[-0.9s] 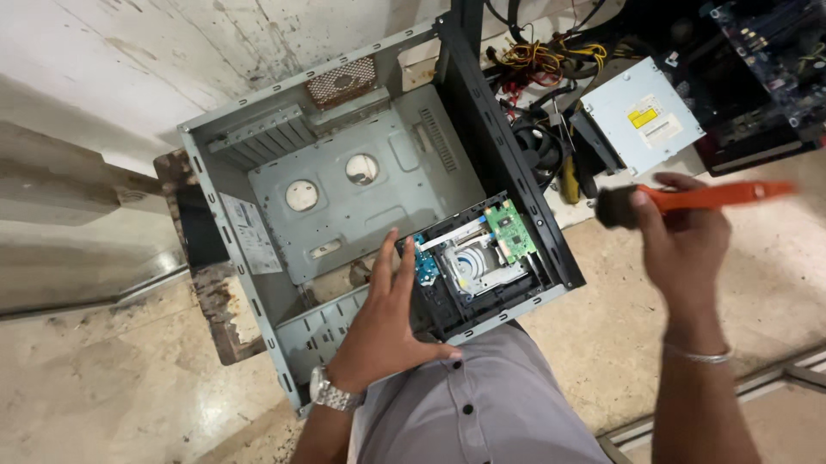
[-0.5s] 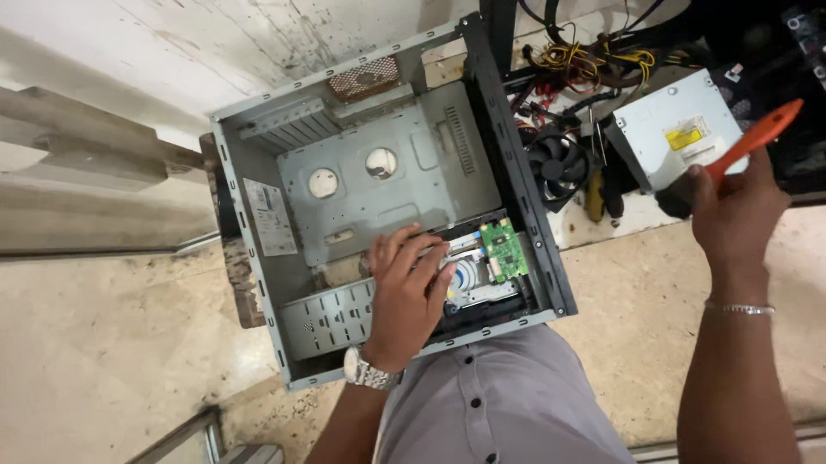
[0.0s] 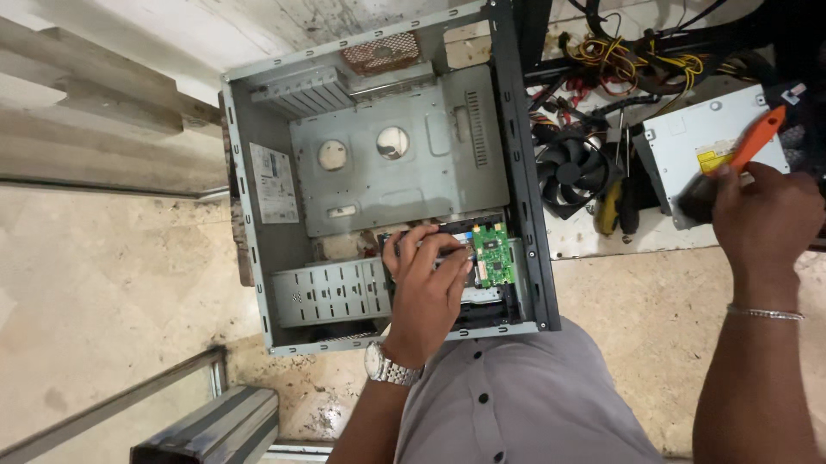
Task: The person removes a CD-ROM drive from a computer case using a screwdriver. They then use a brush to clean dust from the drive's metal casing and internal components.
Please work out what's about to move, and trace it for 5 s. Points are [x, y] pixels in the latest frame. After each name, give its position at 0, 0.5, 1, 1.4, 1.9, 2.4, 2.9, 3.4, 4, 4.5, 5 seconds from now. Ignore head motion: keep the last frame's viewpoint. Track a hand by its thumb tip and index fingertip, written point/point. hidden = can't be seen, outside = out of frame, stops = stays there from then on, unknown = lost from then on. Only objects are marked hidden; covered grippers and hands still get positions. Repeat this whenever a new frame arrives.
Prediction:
left hand: [467, 260]/[469, 254] [474, 260]/[475, 268] [487, 266]/[479, 278] [480, 273]/[481, 289] [476, 286]/[473, 312] [474, 307]/[466, 333] [484, 317]/[473, 341] [454, 306]/[451, 309] [459, 244]/[460, 245] [470, 243]/[465, 250] [470, 242]/[469, 248]
right hand: [727, 166]/[739, 182] [587, 236]/[588, 235] [498, 274]/[495, 266] [525, 277]/[519, 280] [540, 308]/[531, 312] [530, 334]/[523, 339] [514, 343]/[508, 356] [498, 315]/[493, 314] [508, 259]/[511, 250] [494, 244]/[488, 235] [499, 241]/[491, 233]

